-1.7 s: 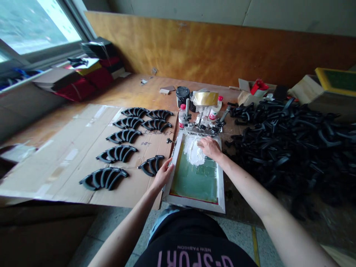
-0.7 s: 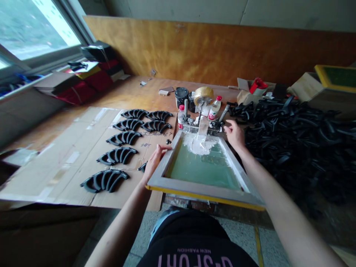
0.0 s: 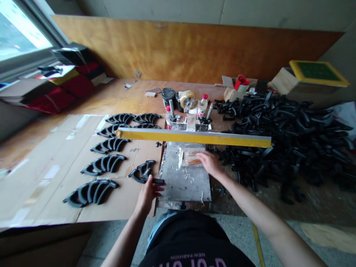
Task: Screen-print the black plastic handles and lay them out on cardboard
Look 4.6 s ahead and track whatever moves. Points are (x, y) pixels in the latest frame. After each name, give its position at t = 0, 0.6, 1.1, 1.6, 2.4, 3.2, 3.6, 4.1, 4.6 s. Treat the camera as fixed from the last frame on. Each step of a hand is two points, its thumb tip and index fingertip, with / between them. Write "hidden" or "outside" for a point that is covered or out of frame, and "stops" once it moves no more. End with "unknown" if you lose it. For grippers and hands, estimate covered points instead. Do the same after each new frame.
screen-printing frame with green mesh: (193, 136) (193, 136) (193, 136) (187, 172) (187, 170) (198, 144) (202, 127) stops
small ink-covered squeegee: (191, 121) (191, 121) (191, 121) (191, 121) (185, 152) (192, 123) stops
nested bunch of black plastic handles: (142, 171) (142, 171) (142, 171) (142, 171) (142, 171) (142, 171) (142, 171) (130, 174) (133, 170)
curved black plastic handle: (156, 182) (134, 181) stops
curved black plastic handle: hidden (223, 146) (187, 157) hidden hidden (185, 158) (174, 162) (118, 198) (119, 191)
left hand: (152, 176)/(161, 182) (135, 179)/(137, 190) (143, 140)/(152, 142) (154, 160)/(161, 158) (164, 169)/(164, 164) (149, 136)/(156, 136) (166, 165)/(174, 168) (127, 192)/(132, 199) (129, 188)/(137, 192)
right hand: (201, 158)/(197, 158) (219, 147)/(221, 143) (192, 158)/(194, 150) (214, 139)/(215, 132) (191, 156)/(189, 158) unknown

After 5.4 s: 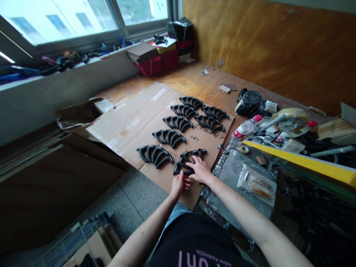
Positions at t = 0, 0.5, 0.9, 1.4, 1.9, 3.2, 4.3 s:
screen-printing frame with green mesh: (306, 159) (306, 159) (306, 159) (306, 159) (306, 159) (274, 201) (256, 203)
small ink-covered squeegee: (288, 152) (288, 152) (288, 152) (288, 152) (288, 152) (288, 152) (285, 183)
nested bunch of black plastic handles: (192, 159) (198, 142) (206, 134) (207, 138) stops
curved black plastic handle: (185, 165) (189, 146) (195, 134) stops
curved black plastic handle: (181, 170) (185, 147) (192, 134) stops
left hand: (183, 171)/(187, 177) (184, 171)/(188, 178) (185, 172)/(188, 178) (187, 174)/(187, 178) (196, 171)/(197, 173) (258, 170)/(251, 171) (239, 186)/(228, 171)
right hand: (190, 174)/(187, 163) (191, 154)/(194, 148) (196, 142)/(198, 137) (267, 189)/(262, 184) (301, 240)/(304, 243) unknown

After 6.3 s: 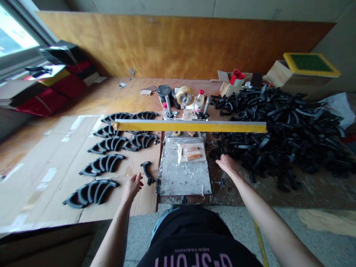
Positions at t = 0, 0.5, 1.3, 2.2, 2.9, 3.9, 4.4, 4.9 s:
screen-printing frame with green mesh: (190, 126) (190, 126) (190, 156) (188, 164) (194, 134) (192, 127) stops
small ink-covered squeegee: (187, 115) (187, 115) (187, 115) (182, 147) (189, 118) stops
curved black plastic handle: (216, 155) (189, 152) hidden hidden (190, 152) (179, 170) (137, 175) (138, 173)
curved black plastic handle: hidden hidden hidden hidden hidden hidden (221, 150) (190, 153)
right hand: (218, 161)/(220, 162) (191, 155)/(185, 153) (211, 139)/(209, 138) (190, 150)/(188, 152) (208, 139)/(207, 137) (189, 168)/(185, 167) (219, 156)/(219, 154) (191, 155)/(186, 154)

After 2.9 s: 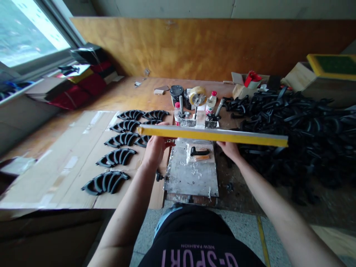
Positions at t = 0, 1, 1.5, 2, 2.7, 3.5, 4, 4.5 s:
screen-printing frame with green mesh: (209, 134) (208, 128) (208, 128) (208, 128) (201, 161) (196, 164) (198, 164) (206, 128)
small ink-covered squeegee: (201, 118) (201, 118) (201, 118) (201, 118) (201, 118) (196, 147) (196, 120) (196, 120)
curved black plastic handle: (199, 153) (188, 169) (148, 170) (153, 168) stops
curved black plastic handle: hidden hidden (233, 153) (201, 153) hidden hidden hidden (201, 151)
left hand: (159, 125)/(169, 127) (189, 168)/(189, 166) (153, 168)/(152, 176) (157, 141)/(159, 145) (162, 147)/(169, 148) (173, 164)/(172, 159) (166, 154)/(170, 152) (173, 137)/(178, 138)
right hand: (218, 141)/(217, 139) (198, 168)/(194, 167) (228, 159)/(228, 157) (201, 155)/(195, 154) (222, 138)/(224, 136) (201, 150)/(198, 152) (205, 127)/(202, 116) (205, 154)/(203, 152)

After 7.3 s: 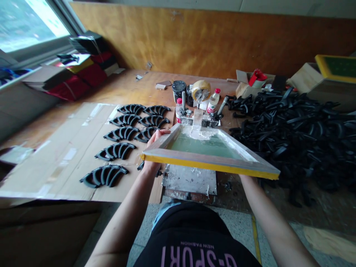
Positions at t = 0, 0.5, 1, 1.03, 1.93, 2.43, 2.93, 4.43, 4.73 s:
screen-printing frame with green mesh: (205, 147) (206, 142) (199, 162) (198, 163) (195, 162) (196, 164) (213, 131) (214, 129) (200, 162)
small ink-covered squeegee: (197, 119) (197, 119) (197, 119) (197, 119) (199, 151) (196, 137) (202, 114) stops
curved black plastic handle: hidden (195, 154) hidden hidden hidden hidden (137, 171) stops
left hand: (159, 131)/(169, 134) (159, 126)/(170, 130) (166, 151)/(171, 153) (168, 154)/(171, 155) (172, 162)/(172, 158) (171, 161)/(169, 155) (163, 124)/(168, 122) (160, 118)/(172, 125) (165, 150)/(170, 149)

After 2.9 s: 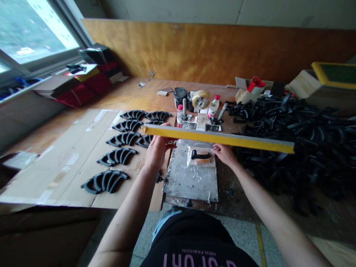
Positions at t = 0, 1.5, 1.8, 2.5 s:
screen-printing frame with green mesh: (213, 137) (214, 136) (200, 168) (196, 168)
small ink-covered squeegee: (201, 122) (201, 122) (201, 122) (199, 156)
left hand: (165, 131)/(169, 128) (162, 125)/(173, 132) (166, 156)/(171, 155) (173, 167)/(173, 163)
right hand: (211, 154)/(211, 149) (199, 159)/(197, 156) (225, 143)/(222, 139) (203, 158)/(201, 161)

